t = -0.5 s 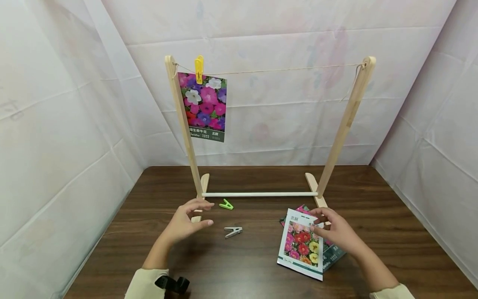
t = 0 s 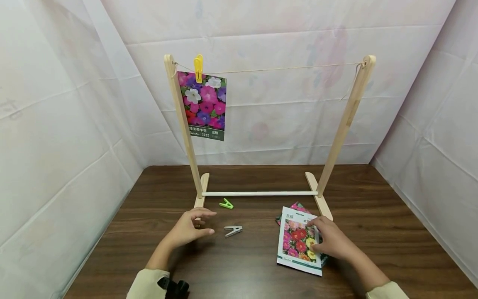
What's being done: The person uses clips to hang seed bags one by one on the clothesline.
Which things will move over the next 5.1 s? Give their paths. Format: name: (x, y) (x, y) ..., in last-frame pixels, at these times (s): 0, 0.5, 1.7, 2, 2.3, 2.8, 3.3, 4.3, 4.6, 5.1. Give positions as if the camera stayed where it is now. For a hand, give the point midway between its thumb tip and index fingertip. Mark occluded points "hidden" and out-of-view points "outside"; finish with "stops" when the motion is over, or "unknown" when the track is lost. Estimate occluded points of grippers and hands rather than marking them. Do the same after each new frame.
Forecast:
white-bordered flower seed bag: (300, 240) (293, 232) (292, 231) (292, 229) (291, 229) (292, 229) (293, 225) (294, 219) (295, 216) (296, 207)
dark seed bag with magenta flowers: (300, 208) (290, 202) (308, 238) stops
left hand: (208, 224) (212, 227) (214, 231) (216, 233) (219, 235) (220, 236) (221, 236) (219, 231) (221, 228) (224, 221)
right hand: (303, 239) (298, 228) (304, 232) (304, 233) (305, 232) (306, 231) (307, 228) (309, 226) (309, 224) (310, 218)

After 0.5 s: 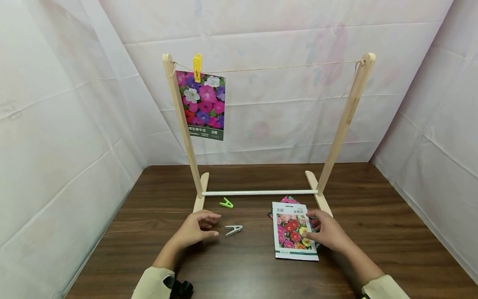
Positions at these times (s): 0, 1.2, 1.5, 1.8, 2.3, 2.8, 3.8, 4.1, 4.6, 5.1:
gray clip: (234, 229) (234, 229) (234, 229) (234, 229) (234, 229) (233, 230) (231, 231) (232, 229) (234, 220) (232, 207)
white-bordered flower seed bag: (294, 231) (292, 230) (293, 228) (292, 228) (292, 228) (294, 224) (294, 218) (295, 215) (296, 206) (294, 196)
dark seed bag with magenta flowers: (290, 201) (308, 238) stops
left hand: (213, 226) (214, 230) (216, 233) (219, 234) (221, 235) (222, 235) (219, 231) (221, 228) (224, 221) (224, 207)
right hand: (298, 227) (304, 231) (304, 231) (305, 231) (306, 230) (308, 227) (310, 225) (310, 223) (310, 217) (309, 207)

